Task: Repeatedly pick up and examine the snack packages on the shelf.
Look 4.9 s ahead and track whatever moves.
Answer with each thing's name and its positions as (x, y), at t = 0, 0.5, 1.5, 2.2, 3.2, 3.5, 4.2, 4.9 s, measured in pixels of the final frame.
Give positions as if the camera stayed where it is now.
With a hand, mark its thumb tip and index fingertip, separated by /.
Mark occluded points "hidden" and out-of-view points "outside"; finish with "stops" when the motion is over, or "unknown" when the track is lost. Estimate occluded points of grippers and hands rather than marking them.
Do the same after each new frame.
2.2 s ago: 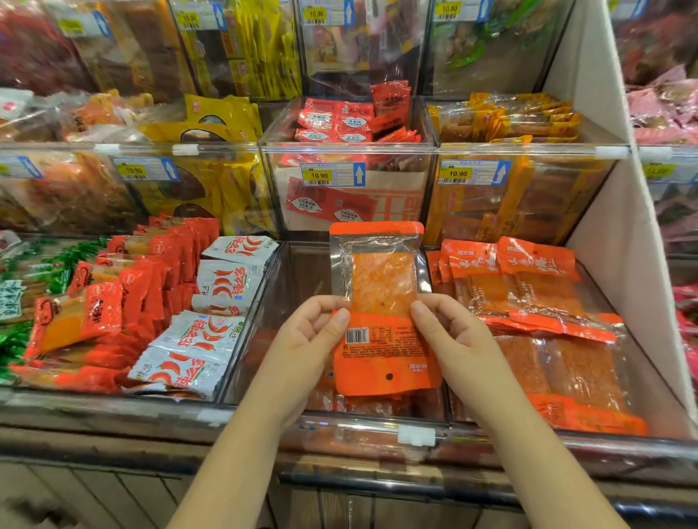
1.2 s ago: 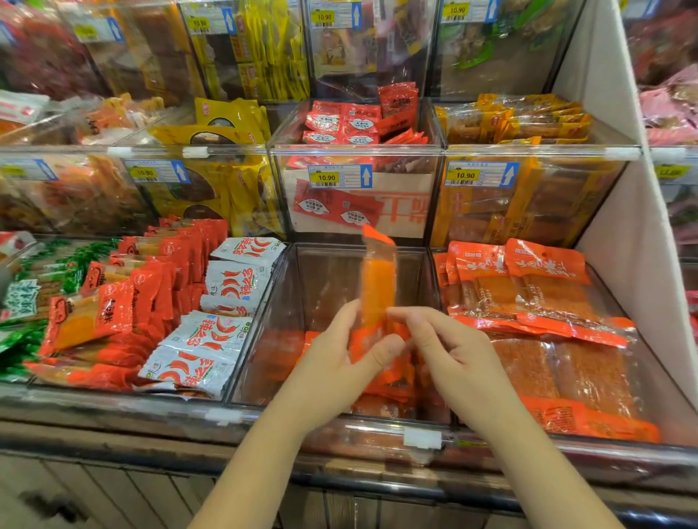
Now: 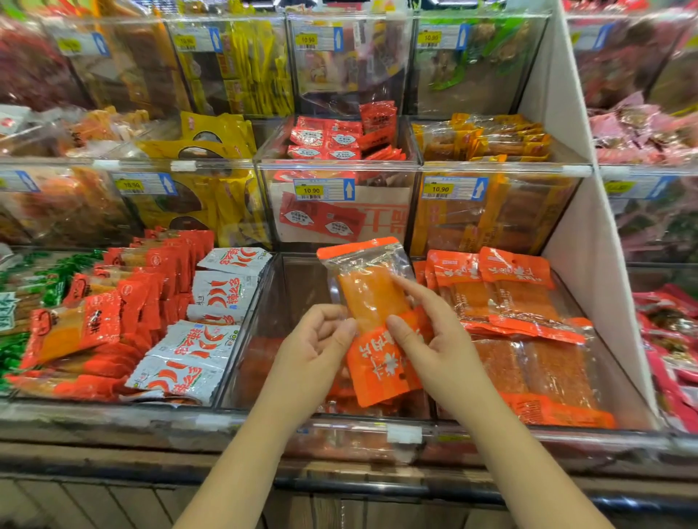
orange snack packet: (374, 320) (522, 294) (506, 290) stops
orange snack packet: hidden (370, 361) (364, 363) (361, 358) (357, 301) stops
left hand: (357, 326)/(356, 317) (507, 416)/(434, 315) (359, 367)/(336, 371) (345, 357)/(335, 359) (334, 327)/(338, 317) (334, 324)/(333, 309) (338, 326)/(346, 305) (330, 321)/(339, 302)
right hand: (388, 321)/(391, 278) (491, 287)/(518, 287) (394, 336)/(398, 296) (396, 336)/(396, 306) (394, 309)/(385, 307) (387, 315)/(385, 303) (384, 318)/(389, 290) (385, 322)/(384, 304)

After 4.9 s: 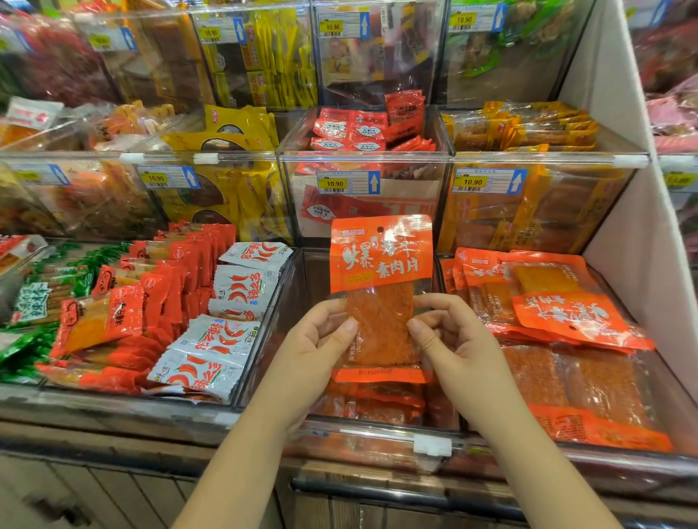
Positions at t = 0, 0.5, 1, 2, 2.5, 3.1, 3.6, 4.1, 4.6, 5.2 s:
orange snack packet: (381, 300) (419, 294) (505, 285) stops
orange snack packet: hidden hidden (330, 381) (333, 385) (331, 380) (371, 303) (386, 295) (369, 309) (374, 300) (374, 306)
left hand: (353, 321)/(362, 302) (368, 334)/(371, 321) (552, 442)/(466, 322) (346, 393)/(312, 375) (352, 368)/(329, 342) (358, 335)/(354, 324) (352, 333)/(340, 301) (360, 335)/(371, 309) (341, 322)/(356, 308) (343, 322)/(358, 311)
right hand: (411, 325)/(412, 306) (430, 306)/(433, 260) (491, 288)/(516, 275) (419, 345)/(419, 306) (420, 338)/(416, 311) (411, 307)/(404, 307) (412, 311)/(410, 300) (402, 319)/(408, 291) (408, 320)/(405, 303) (405, 320)/(410, 286)

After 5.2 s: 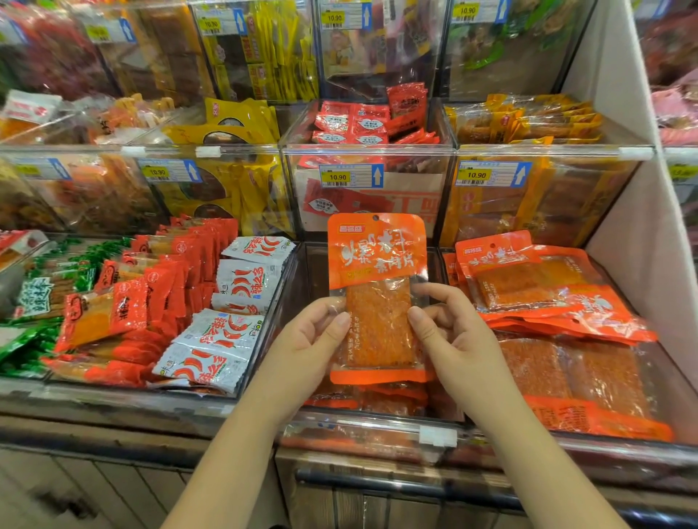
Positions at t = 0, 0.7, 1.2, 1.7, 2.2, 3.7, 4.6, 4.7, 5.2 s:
orange snack packet: (380, 299) (582, 272) (582, 282) stops
orange snack packet: hidden (340, 374) (340, 374) (337, 367) (340, 369) (384, 297) (359, 294) (364, 290) (369, 294)
left hand: (348, 315)/(362, 304) (548, 425)/(456, 313) (547, 427)/(461, 315) (346, 389)/(316, 373) (346, 400)/(322, 379) (353, 322)/(349, 313) (353, 318)/(369, 301) (353, 317)/(364, 298) (341, 309)/(356, 292)
right hand: (410, 312)/(415, 279) (565, 265)/(587, 261) (576, 275)/(576, 282) (416, 327)/(425, 287) (414, 330)/(418, 294) (412, 307)/(406, 286) (400, 315)/(407, 283) (399, 320)/(401, 294) (401, 321)/(405, 305)

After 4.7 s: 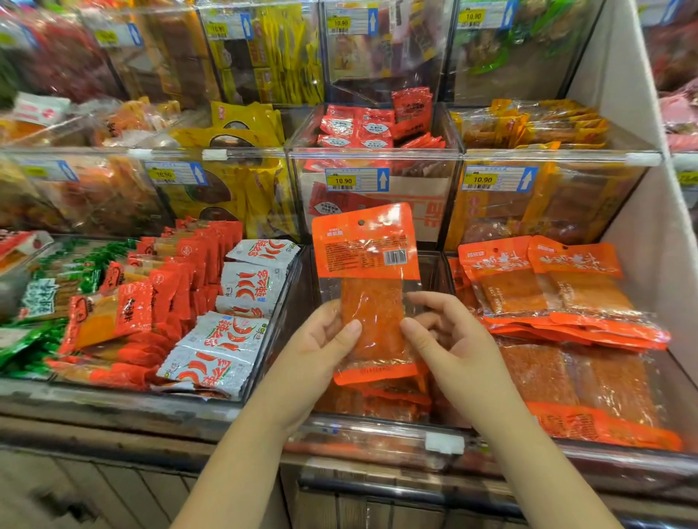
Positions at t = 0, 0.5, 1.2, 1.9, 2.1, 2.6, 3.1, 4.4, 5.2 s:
orange snack packet: (371, 294) (377, 298) (436, 292) (525, 284) (519, 288) (514, 284) stops
orange snack packet: hidden hidden hidden (344, 391) (344, 391) (343, 391) (355, 398) (376, 313) (384, 299)
left hand: (359, 321)/(370, 302) (347, 313)/(362, 296) (360, 329)/(373, 329) (561, 432)/(464, 316) (545, 429)/(463, 321) (342, 397)/(316, 385) (342, 411)/(314, 402) (396, 341)/(357, 293) (345, 320)/(332, 292)
right hand: (406, 324)/(408, 298) (408, 326)/(412, 309) (439, 301)/(445, 256) (501, 279)/(505, 279) (513, 274)/(513, 278) (406, 337)/(415, 291) (413, 341)/(420, 298) (405, 314)/(395, 321) (425, 313)/(411, 312)

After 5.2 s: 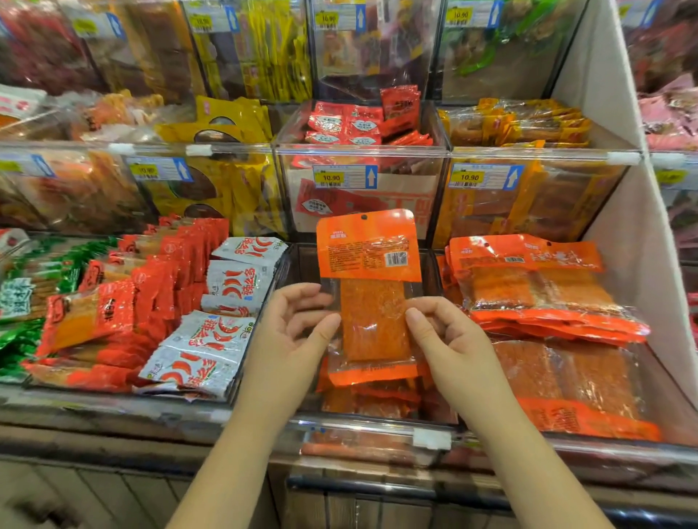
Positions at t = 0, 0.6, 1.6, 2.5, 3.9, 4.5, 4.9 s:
orange snack packet: (372, 298) (366, 293) (382, 305) (542, 276) (536, 273) stops
orange snack packet: (384, 361) (384, 361) (384, 361) (384, 361) (373, 358) (366, 272) (371, 281)
left hand: (333, 319)/(320, 291) (345, 323)/(359, 302) (354, 330)/(351, 316) (548, 430)/(462, 317) (361, 365)/(344, 357) (347, 313)/(337, 302) (335, 319)/(342, 309)
right hand: (413, 311)/(399, 310) (405, 321)/(404, 292) (387, 330)/(396, 276) (527, 270)/(534, 275) (417, 339)/(417, 299) (397, 302)/(392, 298) (412, 302)/(393, 305)

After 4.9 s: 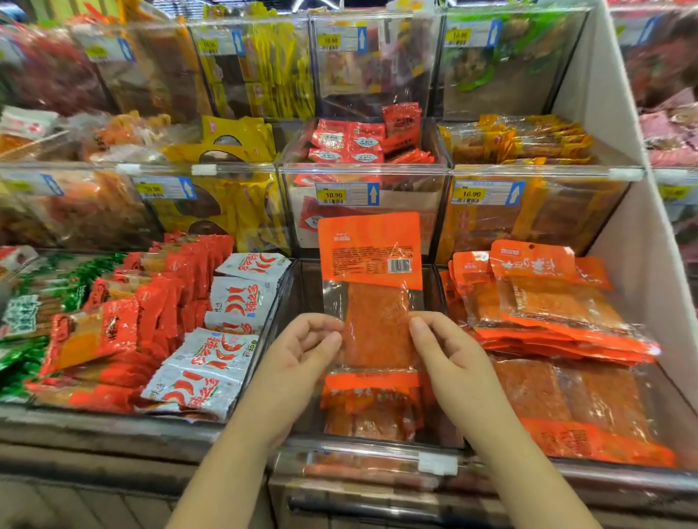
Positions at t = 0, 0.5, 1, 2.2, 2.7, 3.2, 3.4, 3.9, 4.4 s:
orange snack packet: (373, 300) (358, 318) (366, 312) (553, 268) (588, 294) (595, 299) stops
orange snack packet: hidden hidden hidden hidden (376, 413) (376, 413) (376, 413) (377, 414) (362, 330)
left hand: (338, 338)/(345, 328) (378, 353)/(378, 325) (343, 340)/(352, 316) (468, 401)/(435, 337) (569, 458)/(472, 333) (419, 380)/(416, 371) (373, 408)/(348, 410) (374, 429)/(354, 425) (360, 329)/(355, 320)
right hand: (415, 321)/(395, 324) (404, 331)/(377, 331) (400, 341)/(398, 326) (561, 265)/(568, 244) (576, 280)/(577, 288) (441, 332)/(437, 308) (417, 351)/(418, 308) (422, 356)/(418, 313) (412, 332)/(411, 301)

